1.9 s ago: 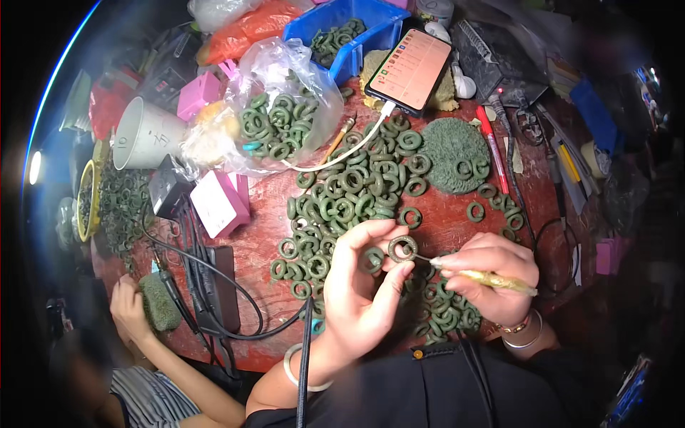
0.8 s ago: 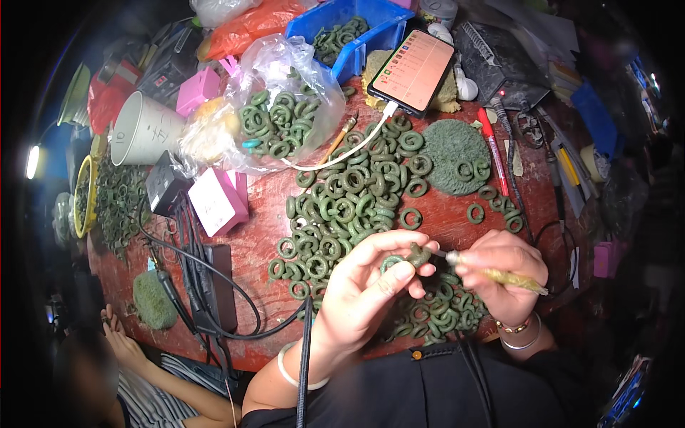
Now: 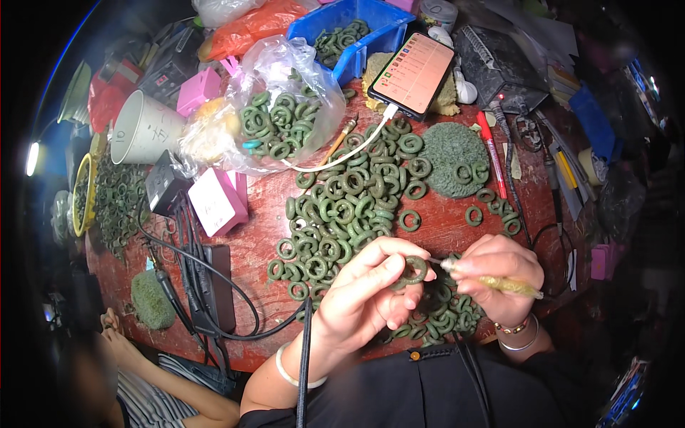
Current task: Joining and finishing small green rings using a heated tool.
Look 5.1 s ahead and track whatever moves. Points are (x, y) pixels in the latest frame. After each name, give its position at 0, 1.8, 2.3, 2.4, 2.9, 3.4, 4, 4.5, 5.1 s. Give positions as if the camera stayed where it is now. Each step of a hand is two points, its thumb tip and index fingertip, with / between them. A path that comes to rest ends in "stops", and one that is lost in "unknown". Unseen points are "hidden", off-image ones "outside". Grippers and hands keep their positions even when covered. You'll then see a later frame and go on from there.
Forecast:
heated pen tool with yellow wrapped handle: (496, 282) (490, 292) (490, 293) (490, 300) (488, 300) (490, 289) (494, 264) (496, 274) (493, 294)
small green ring: (396, 281) (386, 271) stops
left hand: (388, 253)/(418, 251) (417, 275)/(418, 249) (415, 275)/(417, 250) unknown
right hand: (451, 290)/(459, 264) (446, 300)/(456, 271) (441, 295)/(454, 268) (440, 304)/(451, 277) (441, 300)/(451, 276) (449, 289)/(454, 265) (457, 270)/(460, 248) (459, 272)/(464, 250) (447, 296)/(458, 268)

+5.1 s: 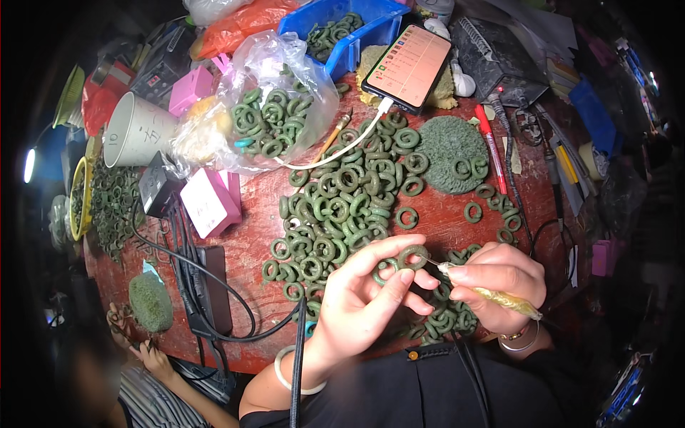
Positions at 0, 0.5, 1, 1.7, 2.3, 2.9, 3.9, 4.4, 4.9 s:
heated pen tool with yellow wrapped handle: (491, 294) (496, 272) (499, 254) (502, 255) (498, 275) (468, 319) (476, 307) (443, 259) (473, 270)
small green ring: (413, 258) (418, 259) (416, 256) (421, 264) (406, 267) (400, 265) (381, 264) hidden hidden
small green ring: (385, 271) (391, 272) (389, 270) (389, 278) (384, 272) (375, 269) (364, 272) hidden hidden
small green ring: (407, 218) (407, 218) (407, 218) (407, 218) (407, 218) (407, 218) (407, 218) (415, 242) (423, 267)
left hand: (409, 275)/(416, 238) (409, 273)/(421, 239) (405, 265)/(422, 247) (409, 276)/(418, 252) (407, 274)/(416, 242) (402, 268)/(408, 248) (380, 274)/(397, 241) (379, 250)/(384, 252) (422, 290)/(421, 249)
right hand: (444, 297)/(455, 268) (456, 285)/(460, 261) (463, 256)/(465, 236) (461, 272)/(465, 251) (462, 282)/(460, 261) (425, 328)/(429, 297) (433, 317)/(435, 291) (438, 255)/(427, 241) (431, 278)/(446, 255)

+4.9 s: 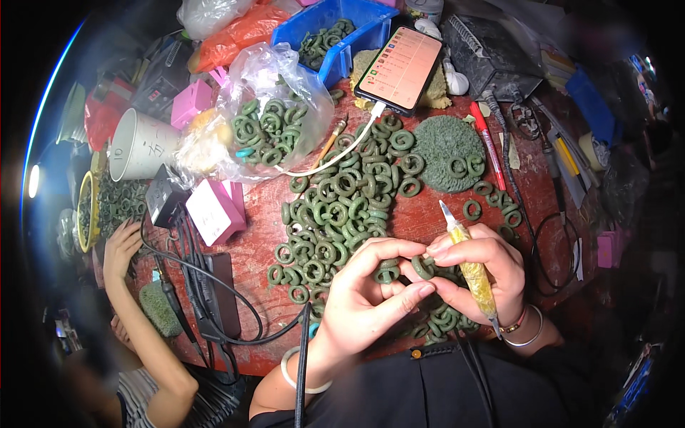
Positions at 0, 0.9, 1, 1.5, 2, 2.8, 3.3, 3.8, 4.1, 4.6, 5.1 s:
heated pen tool with yellow wrapped handle: (472, 267) (494, 279) (487, 289) (477, 299) (489, 278) (465, 276) (467, 282) (484, 293) (498, 226) (475, 210) (467, 277)
small green ring: (423, 266) (405, 258) (403, 257) (401, 255) (409, 264) (415, 273) (428, 272) (419, 263) hidden hidden hidden
small green ring: (458, 167) (458, 167) (458, 167) (458, 167) (458, 167) (458, 167) (458, 167) (458, 167) (458, 167) (441, 213) (418, 264)
left hand: (422, 289)/(420, 249) (383, 264)/(395, 260) (385, 263)/(394, 259) (377, 265)/(386, 255) (410, 277)/(406, 243) (409, 283)/(414, 267) (425, 293)/(423, 250) (417, 283)/(411, 238) (378, 263)/(399, 245) (388, 262)/(397, 265) (417, 287)/(421, 243)
right hand: (431, 278)/(443, 254) (472, 296)/(471, 255) (444, 300)/(459, 267) (437, 309)/(445, 281) (449, 297)/(456, 271) (423, 285)/(429, 257) (433, 285)/(434, 267) (440, 306)/(436, 269) (474, 216)/(475, 189) (466, 190)/(463, 182) (438, 277)/(434, 265)

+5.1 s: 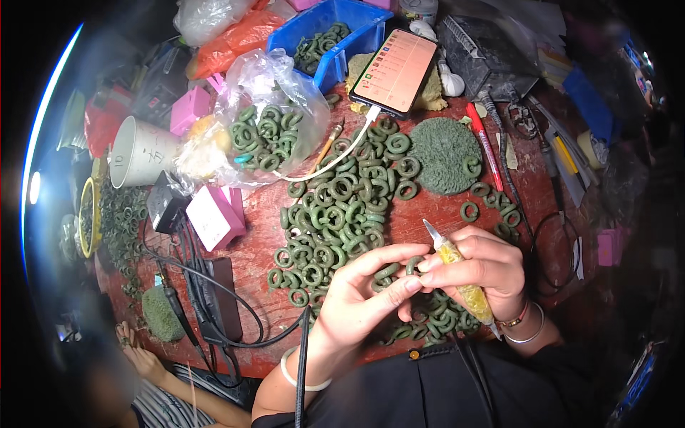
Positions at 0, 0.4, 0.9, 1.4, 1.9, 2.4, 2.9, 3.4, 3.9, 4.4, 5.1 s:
heated pen tool with yellow wrapped handle: (463, 278) (495, 261) (493, 269) (486, 281) (478, 291) (486, 213) (464, 285) (492, 267) (492, 272) (505, 273) (469, 277)
small green ring: (415, 266) (409, 264) (405, 269) (402, 272) (405, 274) hidden hidden hidden hidden hidden hidden
small green ring: (472, 167) (472, 167) (472, 167) (472, 167) (472, 167) (447, 215) (416, 269) (412, 263) (405, 257) (405, 263) (419, 271)
left hand: (414, 289)/(418, 246) (406, 284)/(408, 239) (415, 287)/(408, 249) (417, 287)/(411, 254) (418, 290)/(412, 257) (395, 276)/(408, 268) (424, 288)/(411, 246) (411, 282)/(406, 241) (400, 277)/(402, 232) (405, 283)/(399, 237) (418, 290)/(412, 253)
right hand: (435, 279)/(431, 267) (467, 278)/(454, 242) (447, 283)/(456, 260) (442, 293)/(447, 269) (434, 307)/(432, 285) (477, 194)/(470, 174) (426, 297)/(422, 276) (517, 292)/(454, 242) (445, 279)/(450, 258) (449, 276)/(459, 248) (426, 277)/(429, 254)

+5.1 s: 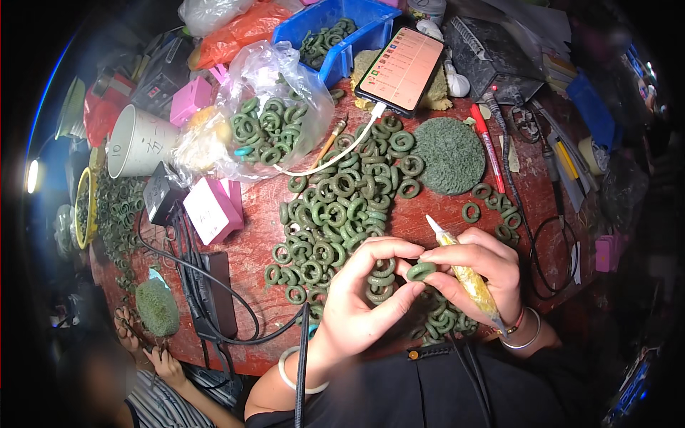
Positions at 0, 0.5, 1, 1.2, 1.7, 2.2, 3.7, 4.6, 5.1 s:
heated pen tool with yellow wrapped handle: (470, 278) (477, 263) (489, 246) (481, 268) (471, 284) (477, 278) (482, 275) (459, 262) (475, 254)
small green ring: (421, 271) (404, 274) (402, 265) (401, 269) hidden hidden hidden hidden hidden
small green ring: (471, 212) (471, 212) (450, 232) (433, 254) (417, 270) (415, 267) (418, 273) hidden hidden
left hand: (418, 290)/(414, 252) (409, 293)/(400, 254) (410, 286)/(409, 251) (413, 286)/(408, 248) (419, 290)/(415, 249) (416, 288)/(409, 248) (420, 294)/(416, 255) (392, 279)/(388, 268) (413, 286)/(404, 265)
right hand: (427, 277)/(431, 254) (438, 258)/(442, 239) (452, 235)/(463, 224) (437, 261)/(451, 245) (435, 279)/(442, 267) (434, 277)/(445, 260) (441, 261)/(449, 248) (440, 250)/(446, 242) (451, 239)/(457, 228)

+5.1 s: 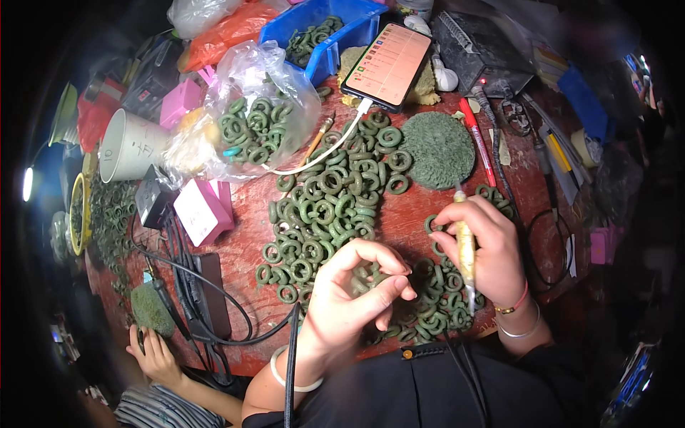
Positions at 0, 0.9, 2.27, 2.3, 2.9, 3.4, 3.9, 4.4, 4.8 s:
heated pen tool with yellow wrapped handle: (466, 248) (460, 272) (467, 269) (468, 269) (480, 227) (453, 274) (461, 270) (459, 276) (454, 274)
small green ring: (435, 225) (410, 265) (410, 268) (411, 267) (388, 268) hidden hidden hidden hidden
small green ring: hidden hidden hidden hidden (458, 205) (422, 264) (412, 270) (411, 272) (398, 271)
left hand: (403, 282)/(393, 261) (408, 281)/(408, 248) (412, 289)/(408, 248) (412, 289)/(407, 247) (371, 277)/(387, 237) (417, 285)/(408, 248) (411, 291)/(409, 252) (418, 294)/(411, 252) (422, 293)/(403, 251)
right hand: (442, 234)/(447, 222) (418, 268)/(428, 252) (421, 273)/(435, 255) (422, 274)/(436, 255) (453, 220)/(467, 200) (419, 277)/(426, 255) (423, 278)/(434, 254) (426, 280)/(433, 261) (421, 283)/(431, 256)

